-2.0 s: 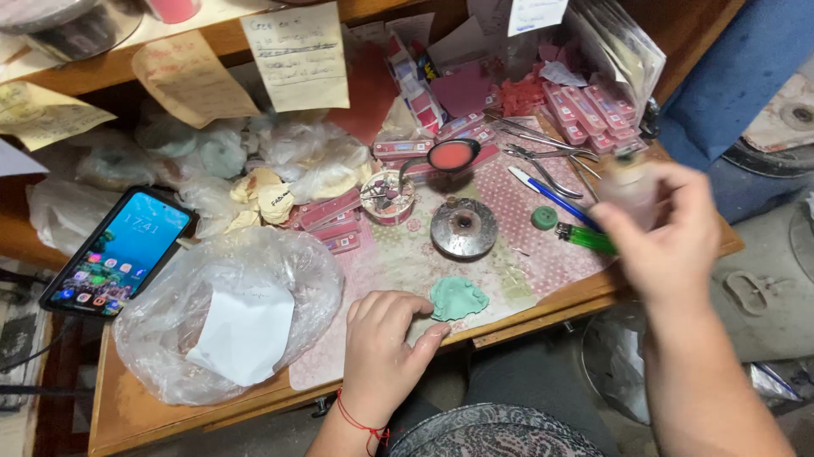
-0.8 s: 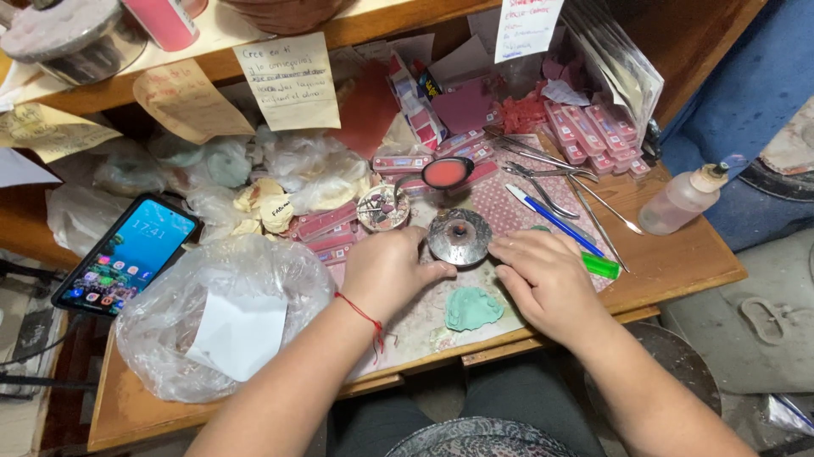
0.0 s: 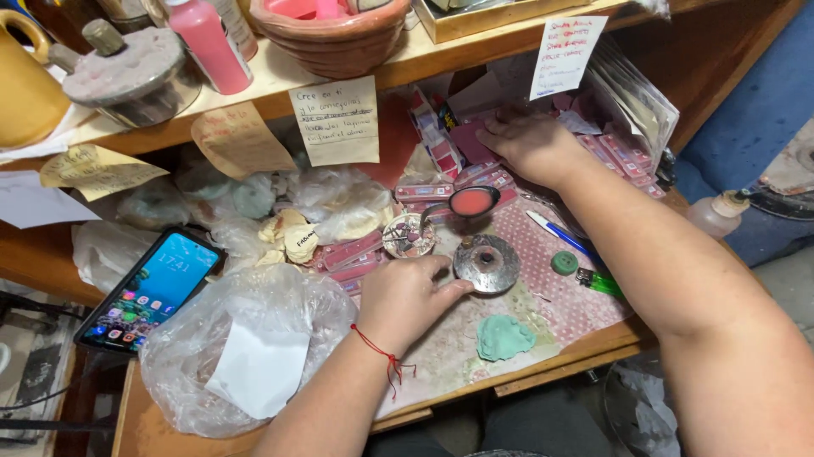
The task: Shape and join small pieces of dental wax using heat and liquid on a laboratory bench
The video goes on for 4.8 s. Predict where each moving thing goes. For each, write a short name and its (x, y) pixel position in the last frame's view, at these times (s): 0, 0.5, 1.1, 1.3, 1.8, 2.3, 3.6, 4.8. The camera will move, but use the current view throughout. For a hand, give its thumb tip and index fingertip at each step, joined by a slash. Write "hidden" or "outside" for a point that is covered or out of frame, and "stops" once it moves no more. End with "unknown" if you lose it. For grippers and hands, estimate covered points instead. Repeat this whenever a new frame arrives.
pink dental wax plate: (473, 138) (479, 135) (528, 258) (511, 247) (497, 264) (474, 258) (499, 264) (465, 254)
left hand: (466, 288)/(449, 266) (465, 285)/(451, 264) (455, 268)/(446, 265) (457, 247)/(436, 266) (462, 257)/(448, 286) (449, 254)/(450, 277) (438, 241)/(450, 264) (435, 248)/(435, 277)
right hand: (502, 155)/(483, 136) (506, 135)/(497, 133) (552, 254)/(560, 233) (534, 235)/(547, 233) (514, 256)/(531, 251) (527, 245)/(537, 247) (521, 262)/(533, 258) (529, 248)/(538, 250)

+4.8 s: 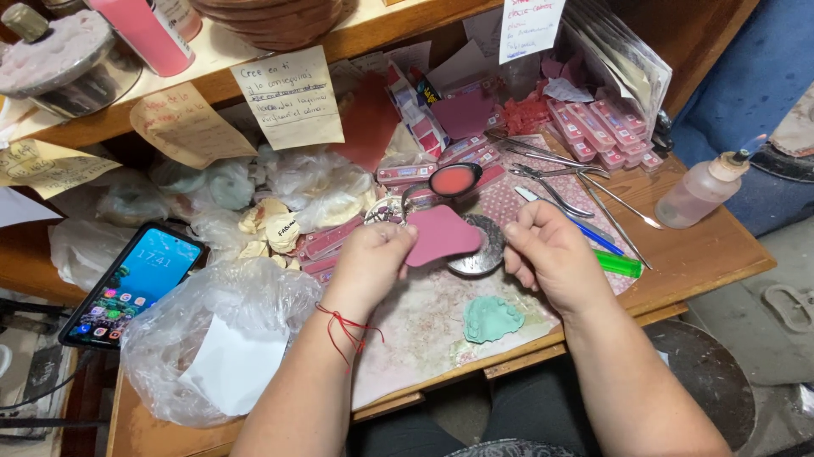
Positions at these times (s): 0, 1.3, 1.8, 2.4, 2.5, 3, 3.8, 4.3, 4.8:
pink dental wax plate: (441, 236) (472, 258) (489, 233) (442, 242) (447, 247) (470, 246) (474, 252) (491, 223) (440, 233)
left hand: (411, 233)/(414, 262) (422, 232)/(419, 199) (421, 232)/(417, 213) (408, 233)/(412, 255) (416, 238)/(422, 262) (432, 239)/(433, 251) (422, 238)/(403, 235) (426, 236)/(405, 242) (413, 235)/(417, 253)
right hand: (506, 227)/(516, 229) (497, 249)/(504, 233) (519, 228)/(525, 218) (505, 230)/(515, 224) (506, 231)/(515, 224) (516, 227)/(514, 232) (505, 247)/(519, 239) (522, 224)/(536, 219) (514, 222)/(522, 227)

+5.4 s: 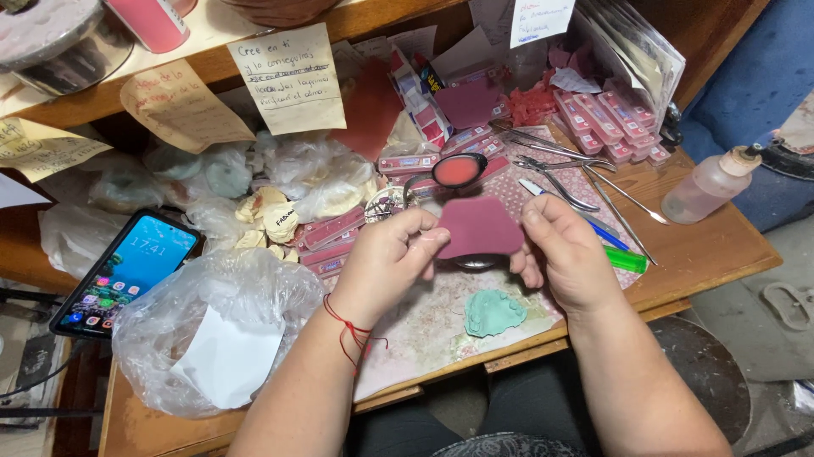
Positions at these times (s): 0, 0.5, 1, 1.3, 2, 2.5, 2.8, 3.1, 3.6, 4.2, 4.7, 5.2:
pink dental wax plate: (478, 228) (505, 219) (489, 233) (503, 217) (469, 247) (478, 220) (482, 234) (503, 207) (476, 235) (464, 231) (450, 225) (482, 245)
left hand: (443, 234)/(446, 241) (442, 247)/(438, 225) (426, 225)/(409, 225) (437, 234)/(426, 251) (436, 241)/(445, 262) (439, 235)/(438, 235) (446, 245)/(441, 244) (427, 232)/(430, 211) (424, 225)/(412, 212) (438, 241)/(437, 263) (423, 234)/(424, 252) (442, 240)/(446, 232)
right hand: (529, 212)/(523, 224) (535, 213)/(545, 205) (518, 226)/(527, 217) (527, 217)/(539, 210) (518, 219)/(529, 217) (540, 210)/(529, 217) (530, 227)/(527, 216) (537, 216)/(549, 205) (509, 240)/(518, 225) (507, 234)/(518, 223) (521, 218)/(534, 218) (523, 230)/(522, 219)

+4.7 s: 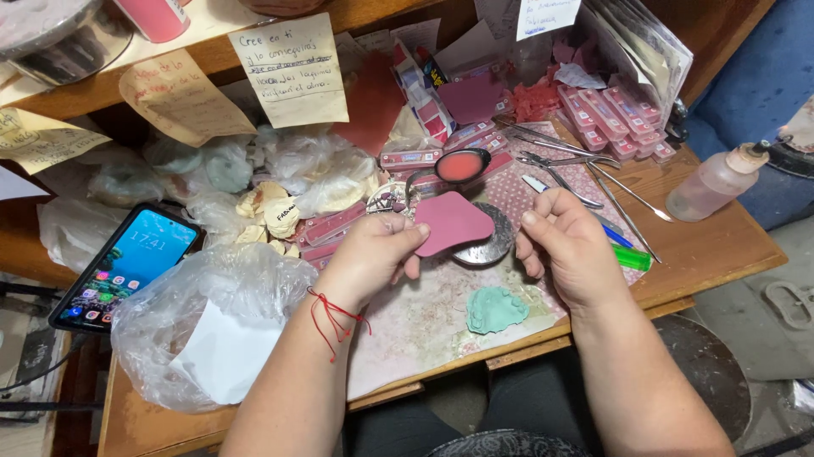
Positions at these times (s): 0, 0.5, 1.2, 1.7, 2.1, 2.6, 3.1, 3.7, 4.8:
pink dental wax plate: (452, 222) (484, 242) (508, 209) (476, 248) (448, 235) (470, 258) (480, 229) (507, 201) (459, 230)
left hand: (424, 231)/(424, 250) (443, 237)/(447, 229) (423, 222)/(406, 221) (440, 235)/(439, 257) (415, 226)/(423, 243) (441, 240)/(441, 265) (442, 247)/(446, 234) (418, 220)/(412, 204) (428, 231)/(430, 250)
right hand: (523, 216)/(536, 215) (525, 228)/(524, 217) (539, 209)/(552, 198) (506, 241)/(519, 228) (516, 221)/(527, 217) (522, 217)/(532, 218) (512, 233)/(526, 222) (539, 206)/(553, 202) (523, 216)/(534, 217)

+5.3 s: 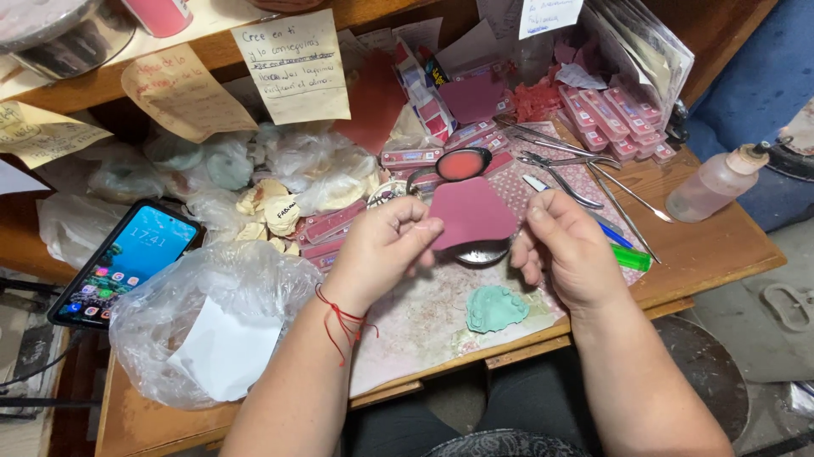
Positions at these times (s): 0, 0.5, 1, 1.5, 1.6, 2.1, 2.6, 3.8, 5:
pink dental wax plate: (469, 213) (499, 219) (509, 211) (482, 241) (477, 253) (462, 241) (471, 228) (478, 233) (454, 227)
left hand: (438, 227)/(438, 237) (438, 242)/(438, 220) (420, 219)/(410, 212) (440, 230)/(439, 250) (444, 237)/(447, 255) (429, 228)/(432, 248) (433, 223)/(437, 225) (425, 220)/(413, 208) (427, 230)/(430, 248)
right hand: (533, 208)/(530, 214) (533, 216)/(544, 204) (541, 208)/(553, 200) (512, 233)/(526, 221) (505, 243)/(518, 228) (519, 220)/(533, 213) (535, 213)/(536, 214) (509, 237)/(524, 225) (525, 213)/(535, 218)

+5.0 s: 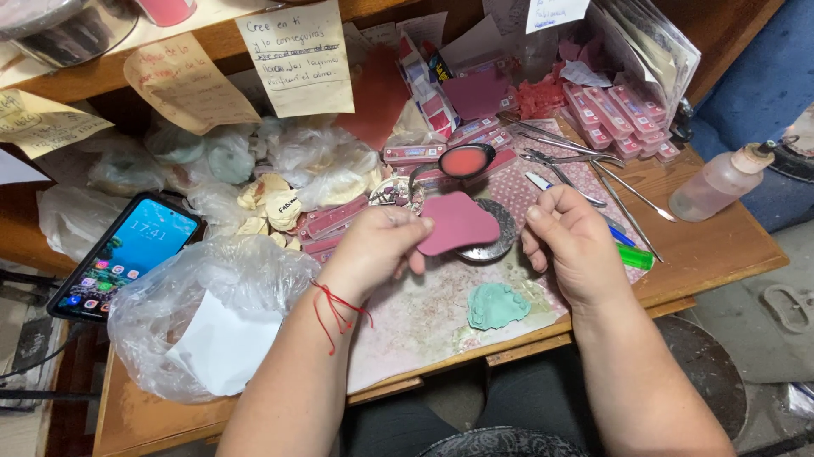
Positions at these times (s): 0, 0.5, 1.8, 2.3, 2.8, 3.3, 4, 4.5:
pink dental wax plate: (457, 223) (480, 222) (505, 212) (457, 229) (452, 226) (483, 223) (511, 202) (493, 215)
left hand: (430, 226)/(433, 244) (438, 223)/(444, 216) (428, 222)/(421, 207) (422, 219)/(428, 237) (418, 217)/(421, 235) (444, 224)/(444, 219) (437, 232)/(438, 212) (428, 216)/(420, 208)
right hand: (528, 210)/(538, 215) (537, 210)/(521, 208) (541, 210)/(555, 203) (524, 218)/(534, 211) (527, 215)/(539, 209) (546, 206)/(534, 211) (547, 208)/(561, 201) (531, 220)/(543, 211)

